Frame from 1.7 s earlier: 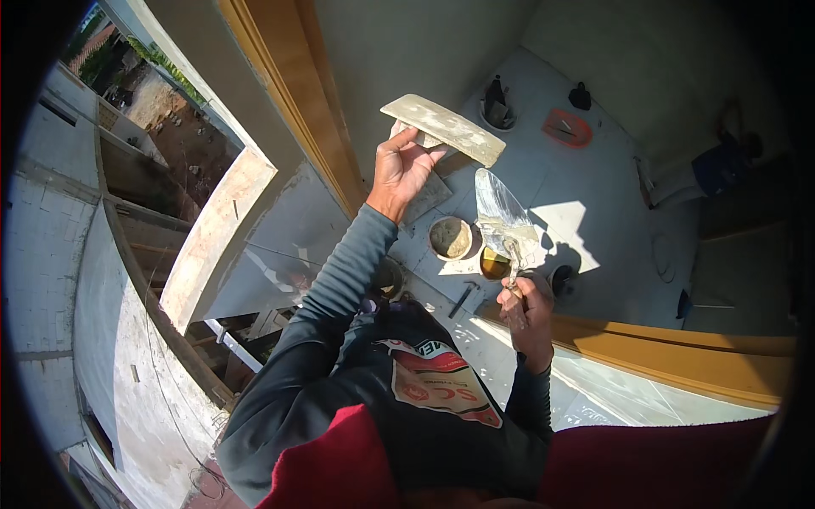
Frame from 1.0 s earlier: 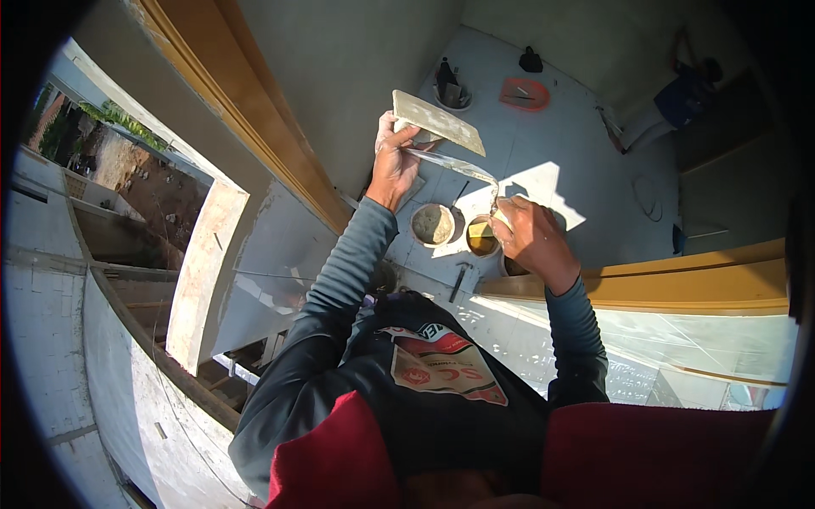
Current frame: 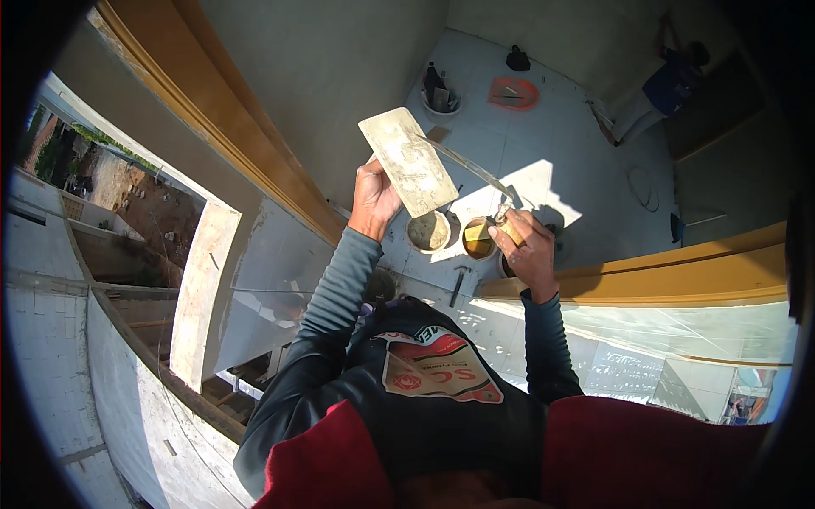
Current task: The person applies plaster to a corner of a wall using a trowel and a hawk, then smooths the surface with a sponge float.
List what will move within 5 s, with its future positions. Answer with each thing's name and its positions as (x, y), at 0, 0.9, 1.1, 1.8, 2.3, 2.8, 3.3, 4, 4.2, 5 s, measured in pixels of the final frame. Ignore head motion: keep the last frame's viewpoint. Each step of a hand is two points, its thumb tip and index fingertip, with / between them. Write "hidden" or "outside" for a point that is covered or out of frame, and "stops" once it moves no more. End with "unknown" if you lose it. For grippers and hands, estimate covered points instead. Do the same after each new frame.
rectangular plastering float (hawk): (407, 162) (408, 172) (412, 194) (408, 218) (406, 185) (360, 169) (377, 207) (387, 219) (399, 233) (365, 267)
pointed steel trowel with wooden handle: (490, 182) (472, 214) (472, 208) (455, 214) (500, 184) (475, 207) (474, 174) (455, 187) (456, 211) (455, 212)
left hand: (392, 156)/(402, 134) (390, 174)/(410, 159) (391, 187)/(416, 177) (416, 208)/(424, 192) (389, 173)/(413, 165) (338, 163)/(361, 145) (357, 188)/(376, 170) (375, 190)/(391, 177) (388, 211)/(402, 204) (352, 258)/(366, 257)
right hand: (495, 230)/(507, 214) (492, 253)/(501, 242) (491, 249)/(495, 242) (505, 246)/(484, 260) (497, 244)/(496, 225) (480, 252)/(479, 247) (513, 207)/(517, 192) (499, 213)/(498, 196) (488, 238)/(490, 224) (468, 239)/(471, 228)

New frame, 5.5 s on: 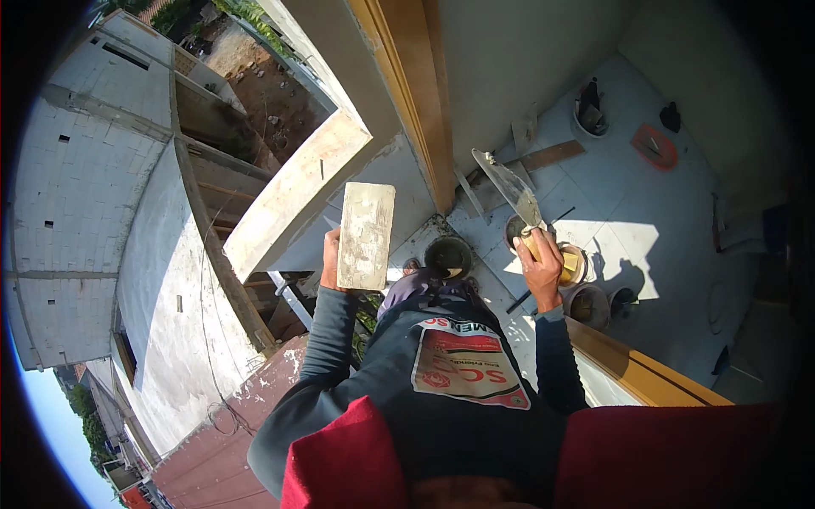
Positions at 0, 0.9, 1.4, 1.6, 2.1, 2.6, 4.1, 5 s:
rectangular plastering float (hawk): (365, 235) (273, 211) (272, 214) (273, 214) (272, 216) (269, 214) stops
pointed steel trowel with wooden handle: (522, 204) (378, 177) (347, 152) (342, 140) (336, 191) (384, 143) (383, 151) (378, 187)
left hand: (348, 226)/(371, 216) (260, 210)/(276, 195) (260, 211)/(279, 196) (261, 211)/(279, 197) (259, 213)/(278, 197) (255, 214)/(275, 198) (246, 214)/(270, 199) (247, 215)/(270, 200)
right hand: (517, 241)/(526, 234) (404, 200)/(381, 207) (370, 168)/(348, 172) (357, 154)/(336, 161) (355, 215)/(333, 226) (393, 172)/(381, 184) (391, 176)/(380, 189) (391, 200)/(374, 212)

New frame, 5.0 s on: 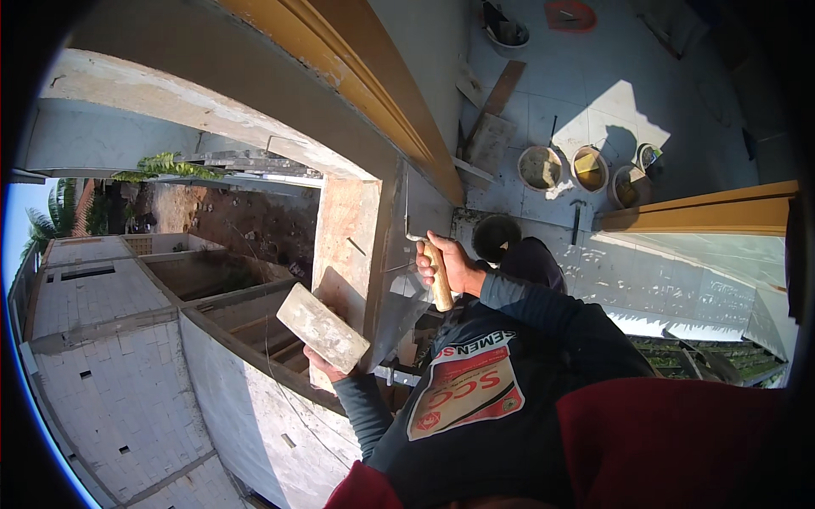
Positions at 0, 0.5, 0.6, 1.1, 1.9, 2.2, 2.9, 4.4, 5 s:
rectangular plastering float (hawk): (323, 328) (325, 325) (326, 324) (327, 323) (331, 318) (333, 314) (387, 307) (408, 322) (408, 338)
pointed steel trowel with wooden handle: (409, 227) (356, 218) (336, 219) (408, 222) (290, 203) (362, 207) (251, 118) (254, 95) (413, 191)
left hand: (306, 339)/(317, 310) (308, 335)/(319, 305) (308, 333)/(319, 304) (309, 336)/(318, 308) (315, 331)/(324, 302) (321, 326)/(320, 301) (371, 324)/(364, 298) (392, 338)/(386, 312) (394, 352)/(389, 325)
right hand: (429, 230)/(422, 252) (386, 222)/(375, 254) (373, 225)/(360, 263) (433, 224)/(426, 247) (351, 194)/(334, 251) (419, 216)/(404, 253) (326, 117)/(334, 159) (310, 93)/(328, 132) (453, 191)/(459, 214)

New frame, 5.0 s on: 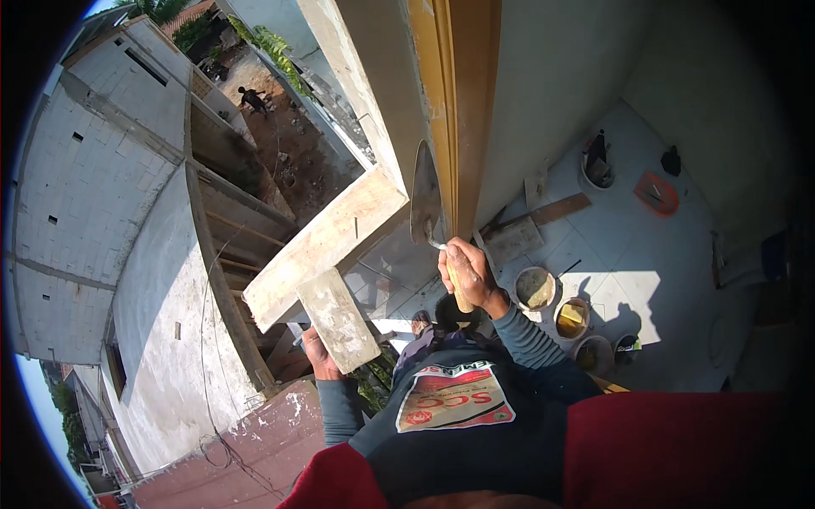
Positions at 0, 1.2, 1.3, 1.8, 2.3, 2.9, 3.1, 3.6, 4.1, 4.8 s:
rectangular plastering float (hawk): (339, 321) (328, 352) (327, 355) (323, 351) (331, 382) (356, 397) (363, 402) (363, 388) (363, 384) (348, 388)
pointed steel trowel with wooden handle: (428, 223) (411, 230) (410, 233) (414, 262) (416, 248) (426, 235) (410, 244) (401, 264) (376, 279) (401, 277)
left hand: (321, 322)/(333, 301) (306, 353)/(324, 334) (308, 355)/(326, 337) (302, 355)/(320, 336) (312, 384)/(324, 363) unknown
right hand: (453, 245)/(445, 263) (416, 251)/(412, 264) (415, 253)/(411, 266) (421, 276)/(415, 289) (427, 257)/(426, 270) (435, 246)/(434, 260) (422, 254)/(424, 265) (414, 275)/(416, 285) (395, 287)/(397, 294) (409, 289)/(411, 302)

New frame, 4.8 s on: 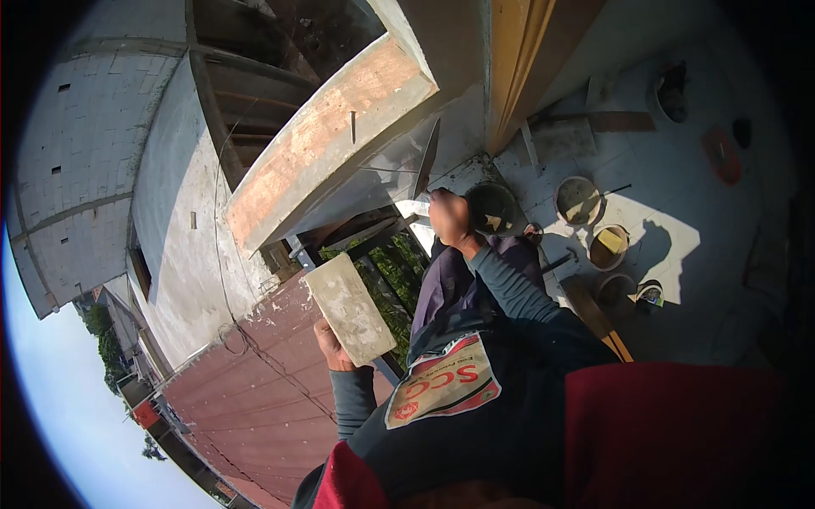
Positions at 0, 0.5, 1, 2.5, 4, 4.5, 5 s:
rectangular plastering float (hawk): (349, 309) (345, 295) (340, 285) (300, 211) (443, 174) (358, 199) (298, 188)
pointed steel trowel with wooden handle: (424, 178) (443, 123) (421, 151) (414, 130) (553, 239) (493, 156) (445, 141)
left hand: (329, 317)/(344, 288) (323, 301)/(338, 273) (318, 285)/(337, 259) (275, 209)/(302, 187) (417, 162)/(445, 145) (328, 191)/(350, 169) (276, 182)/(296, 164)
right hand: (432, 196)/(433, 210) (446, 144)/(448, 156) (422, 179)/(426, 172) (418, 138)/(403, 167) (585, 287)/(601, 281) (500, 207)/(487, 211) (453, 165)/(429, 175)

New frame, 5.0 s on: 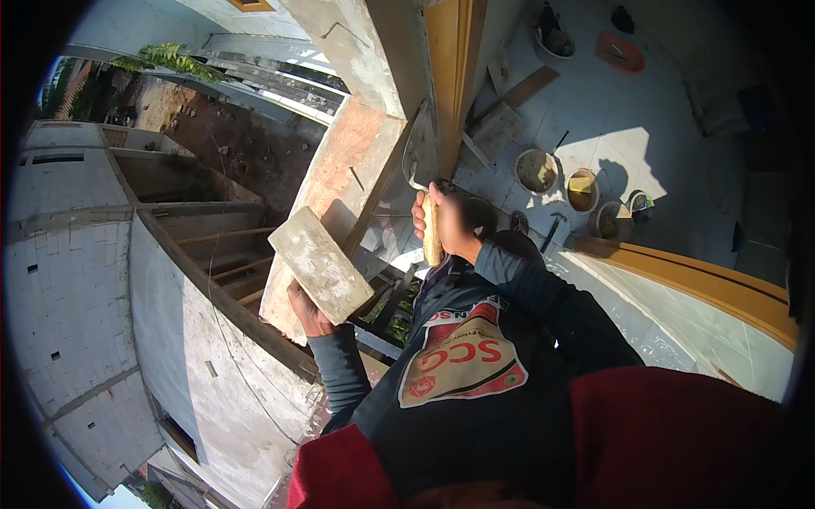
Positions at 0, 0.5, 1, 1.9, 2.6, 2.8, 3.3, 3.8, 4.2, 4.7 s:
rectangular plastering float (hawk): (321, 265) (311, 268) (309, 266) (314, 266) (324, 295) (387, 294) (449, 309) (393, 308) (415, 279) (476, 214)
pointed steel trowel with wooden handle: (420, 168) (412, 191) (379, 148) (394, 152) (447, 197) (500, 181) (494, 186) (445, 237) (455, 217) (557, 214)
left hand: (299, 267)/(309, 245) (286, 271)/(305, 245) (286, 268)/(303, 241) (288, 269)/(307, 242) (307, 307)/(312, 277) (370, 311)/(373, 285) (442, 320)/(414, 306) (386, 322)/(362, 314) (403, 284)/(394, 268) (465, 205)/(466, 198)
right hand: (436, 183)/(422, 202) (423, 200)/(414, 219) (406, 165)/(389, 200) (410, 161)/(397, 188) (483, 228)/(487, 240) (520, 215)/(525, 220) (526, 213)/(529, 203) (477, 256)/(480, 241) (493, 243)/(499, 231) (554, 239)/(558, 236)

